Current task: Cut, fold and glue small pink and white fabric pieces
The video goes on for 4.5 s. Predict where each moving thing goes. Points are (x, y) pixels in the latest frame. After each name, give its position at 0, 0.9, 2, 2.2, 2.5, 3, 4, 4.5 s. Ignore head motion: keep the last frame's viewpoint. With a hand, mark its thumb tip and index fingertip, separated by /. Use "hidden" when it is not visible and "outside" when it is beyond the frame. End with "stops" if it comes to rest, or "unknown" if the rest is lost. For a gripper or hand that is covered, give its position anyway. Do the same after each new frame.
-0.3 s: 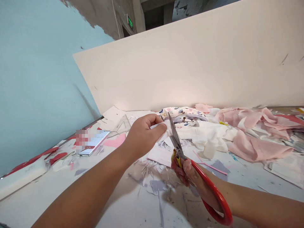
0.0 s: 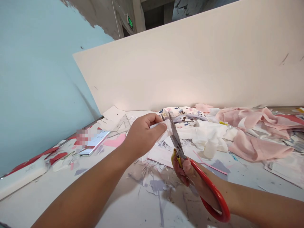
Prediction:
scissors with red and yellow handles: (181, 156) (180, 155) (185, 145) (195, 137) (199, 135) (185, 146) hidden hidden
small pale pink fabric piece: (167, 128) (167, 128) (171, 158) (173, 147) (176, 142) (161, 121) (165, 122) (166, 125)
left hand: (164, 125)/(160, 131) (164, 125)/(160, 131) (175, 151)/(172, 143) (171, 141)/(167, 142) (179, 147)/(174, 150) (161, 121)/(153, 128) (164, 125)/(159, 133) (166, 128)/(161, 136)
right hand: (183, 161)/(185, 176) (179, 160)/(185, 178) (175, 161)/(180, 161) (179, 151)/(184, 153) (182, 144)/(186, 148) (191, 159)/(177, 165) unknown

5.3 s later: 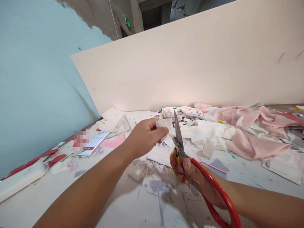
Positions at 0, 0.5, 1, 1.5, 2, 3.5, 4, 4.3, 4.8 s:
small pale pink fabric piece: (165, 126) (165, 126) (165, 126) (165, 126) (164, 126) (162, 121) (161, 121) (161, 121) (163, 124)
left hand: (166, 130)/(161, 137) (166, 130)/(161, 136) (165, 130)/(161, 136) (166, 129)/(160, 135) (165, 128)/(159, 135) (163, 124)/(157, 133) (161, 123)/(155, 131) (162, 124)/(155, 133) (163, 128)/(157, 135)
right hand: (184, 158)/(183, 172) (181, 158)/(183, 174) (179, 158)/(181, 172) (177, 162)/(182, 178) (174, 159)/(181, 178) unknown

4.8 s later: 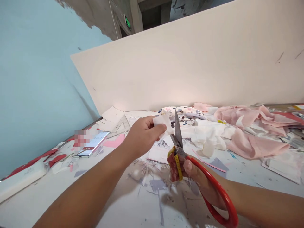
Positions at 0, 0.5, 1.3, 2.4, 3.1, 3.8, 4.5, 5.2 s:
scissors with red and yellow handles: (181, 153) (180, 155) (180, 154) (179, 153) (179, 151) (165, 170) (162, 176) (162, 176)
small pale pink fabric piece: (163, 124) (164, 125) (165, 127) (165, 126) (165, 126) (166, 127) (177, 145) (161, 153)
left hand: (163, 128)/(157, 135) (163, 129)/(157, 138) (165, 130)/(160, 137) (166, 129)/(158, 137) (165, 128)/(159, 137) (158, 125)/(159, 134) (171, 141)/(168, 142) (152, 148)/(157, 146)
right hand: (186, 159)/(178, 172) (182, 163)/(178, 174) (179, 159)/(178, 174) (175, 161)/(177, 181) (174, 158)/(179, 177) (179, 185)/(184, 186) (178, 145)/(181, 152) (177, 165)/(174, 168)

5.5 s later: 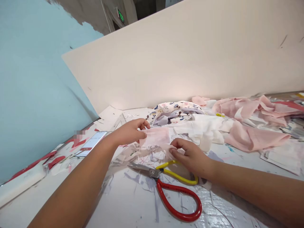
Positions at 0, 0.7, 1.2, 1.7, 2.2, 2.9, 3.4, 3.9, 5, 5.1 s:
small pale pink fabric piece: (155, 136) (160, 146) (159, 148) (159, 148) (158, 147) (158, 147) (159, 146) (158, 145) (163, 151) (163, 151)
left hand: (145, 136)/(149, 130) (150, 142)/(150, 134) (149, 143)/(149, 135) (149, 143)/(149, 136) (148, 143)/(148, 135) (148, 142)/(147, 134) (148, 142)/(146, 134) (147, 141)/(145, 134) (159, 152)/(163, 144) (159, 151)/(163, 148)
right hand: (171, 149)/(173, 153) (173, 143)/(173, 144) (172, 150)/(170, 151) (171, 147)/(171, 148) (171, 147)/(172, 148) (171, 147)/(172, 149) (172, 147)/(176, 148) (171, 144)/(175, 143) (167, 152)/(168, 150) (167, 152)/(167, 150)

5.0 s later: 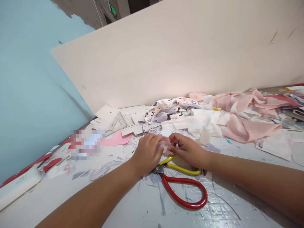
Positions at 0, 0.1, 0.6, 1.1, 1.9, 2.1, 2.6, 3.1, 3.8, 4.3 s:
small pale pink fabric piece: (165, 146) (165, 146) (165, 148) (163, 151) (164, 148) (165, 147) (160, 146) stops
small translucent glue bottle: (205, 136) (205, 136) (205, 136) (205, 136) (205, 136) (205, 136) (205, 136) (204, 133) (204, 132) (187, 125)
left hand: (161, 148)/(164, 140) (161, 147)/(164, 143) (154, 144)/(161, 147) (158, 144)/(164, 146) (159, 143)/(160, 146) (159, 142)/(159, 146) (156, 139)/(154, 140) stops
right hand: (169, 147)/(170, 145) (169, 147)/(169, 145) (171, 143)/(165, 130) (167, 151)/(162, 142) (171, 146)/(171, 149) (171, 144)/(172, 147) (198, 109)/(195, 99) (199, 134)/(205, 124) (197, 134)/(201, 129) unknown

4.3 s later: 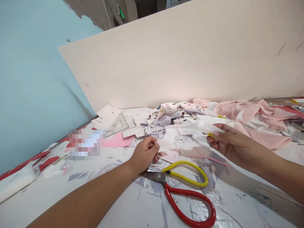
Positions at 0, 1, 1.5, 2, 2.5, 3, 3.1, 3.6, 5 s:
small pale pink fabric piece: (164, 152) (162, 142) (160, 142) (159, 141) (156, 138) (158, 141) (157, 142) (161, 140) (161, 139)
small translucent glue bottle: (195, 132) (154, 111) (158, 119) (162, 114) (168, 109) (163, 119) (163, 120) (164, 119) (161, 118)
left hand: (159, 144)/(157, 146) (158, 142)/(156, 143) (157, 140)/(156, 141) (157, 140)/(155, 141) (155, 138)/(149, 139) (160, 141)/(156, 138) (159, 142)/(157, 137) (149, 131)/(162, 133) (145, 129)/(160, 134)

